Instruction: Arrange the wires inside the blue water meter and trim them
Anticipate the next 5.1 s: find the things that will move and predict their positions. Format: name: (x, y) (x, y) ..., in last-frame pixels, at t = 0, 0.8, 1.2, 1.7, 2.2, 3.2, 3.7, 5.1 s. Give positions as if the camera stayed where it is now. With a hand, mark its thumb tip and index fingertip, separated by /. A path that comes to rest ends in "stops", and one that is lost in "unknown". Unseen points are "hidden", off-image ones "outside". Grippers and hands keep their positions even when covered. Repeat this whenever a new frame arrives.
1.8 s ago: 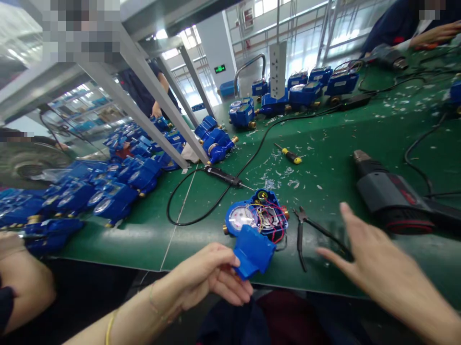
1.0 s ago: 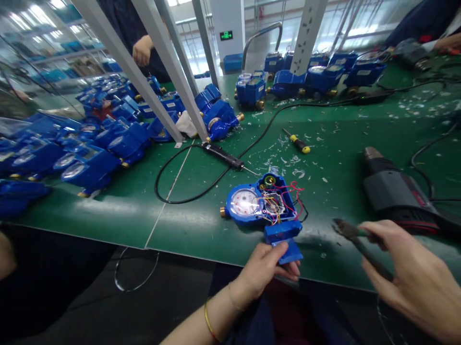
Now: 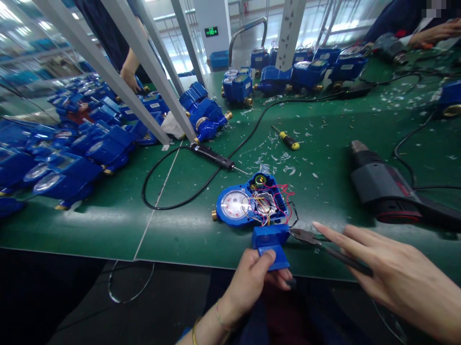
dark-handled cutting pliers: (324, 245) (421, 225) (338, 263) (325, 260) (325, 258) (323, 257) (318, 255) hidden
left hand: (279, 248)/(288, 276) (279, 252)/(286, 283) (277, 251)/(284, 292) (283, 251)/(293, 288) (285, 251)/(296, 288) (286, 251)/(291, 288) (282, 251)/(288, 289) (284, 254)/(282, 290)
right hand: (346, 250)/(317, 226) (379, 248)/(361, 249) (350, 270)/(338, 234) (337, 272)/(331, 233) (335, 272)/(332, 233) (330, 267)/(317, 232) (321, 261)/(314, 230) unknown

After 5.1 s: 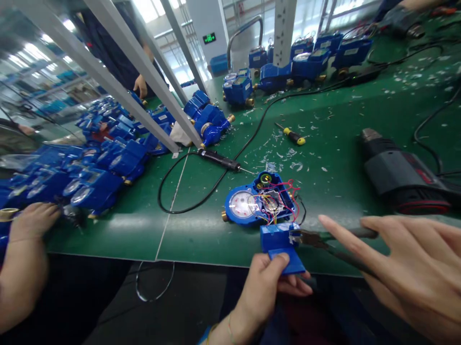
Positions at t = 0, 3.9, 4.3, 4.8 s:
blue plastic meter compartment piece: (281, 246) (269, 245) stops
dark-handled cutting pliers: hidden (313, 241) (317, 232) (313, 233)
left hand: (293, 250)/(294, 285) (271, 255)/(287, 274) (272, 253)/(287, 278) (272, 251)/(285, 280)

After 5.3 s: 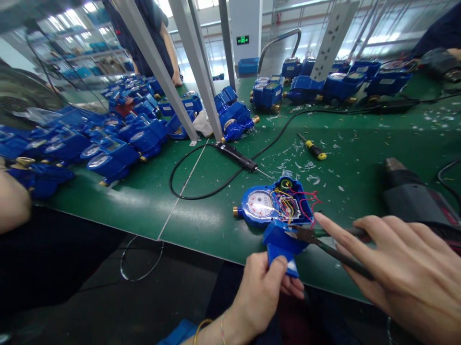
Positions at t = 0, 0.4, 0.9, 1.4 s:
right hand: (354, 252)/(320, 219) (345, 258)/(316, 222) (334, 254)/(311, 228) (341, 250)/(327, 216)

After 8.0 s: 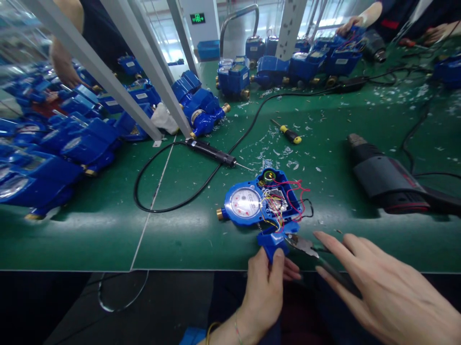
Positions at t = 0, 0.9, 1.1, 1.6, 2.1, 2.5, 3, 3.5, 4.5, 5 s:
blue plastic meter compartment piece: (277, 241) (274, 242) (272, 243) (269, 241) (268, 244) (268, 245) (265, 248) (262, 244) stops
dark-handled cutting pliers: (321, 257) (322, 256) (319, 256) (318, 251) (319, 243) (319, 242) (317, 245) (317, 244) (315, 246) (310, 251)
left hand: (281, 246)/(289, 259) (277, 249)/(287, 264) (276, 252)/(285, 265) (272, 248)/(282, 265) (274, 249)/(283, 267) (273, 248)/(282, 265) (270, 254)/(281, 269) (268, 249)/(279, 267) (268, 249)/(279, 267) (264, 253)/(271, 266)
right hand: (325, 262)/(318, 235) (336, 263)/(324, 241) (334, 263)/(319, 243) (331, 266)/(317, 245) (348, 246)/(323, 226) (355, 255)/(321, 227) (351, 250)/(319, 229) (345, 252)/(325, 237) (348, 251)/(327, 241) (342, 259)/(313, 241)

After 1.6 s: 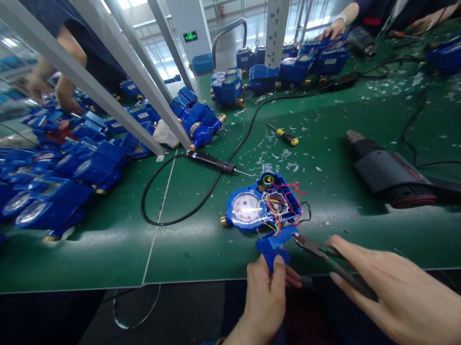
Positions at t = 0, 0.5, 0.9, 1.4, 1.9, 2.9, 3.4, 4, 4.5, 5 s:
blue plastic meter compartment piece: (275, 246) (274, 250) (274, 250) (271, 254) (269, 250) (270, 251) (267, 252) (273, 250) stops
dark-handled cutting pliers: (324, 254) (324, 245) (324, 244) (323, 247) (322, 246) (321, 249) (317, 254) (331, 256) (319, 254) (321, 253)
left hand: (278, 253)/(291, 270) (280, 254)/(291, 272) (279, 253)/(290, 270) (277, 260)/(289, 275) (275, 254)/(287, 272) (275, 255)/(287, 272) (271, 259)/(280, 272) (277, 256)/(286, 274) stops
right hand: (339, 268)/(323, 247) (353, 246)/(326, 228) (362, 255)/(324, 229) (358, 251)/(323, 231) (352, 252)/(330, 239) (355, 251)/(332, 242) (350, 260)/(319, 243) (364, 275)/(334, 249) (347, 257)/(325, 246) (357, 260)/(331, 249)

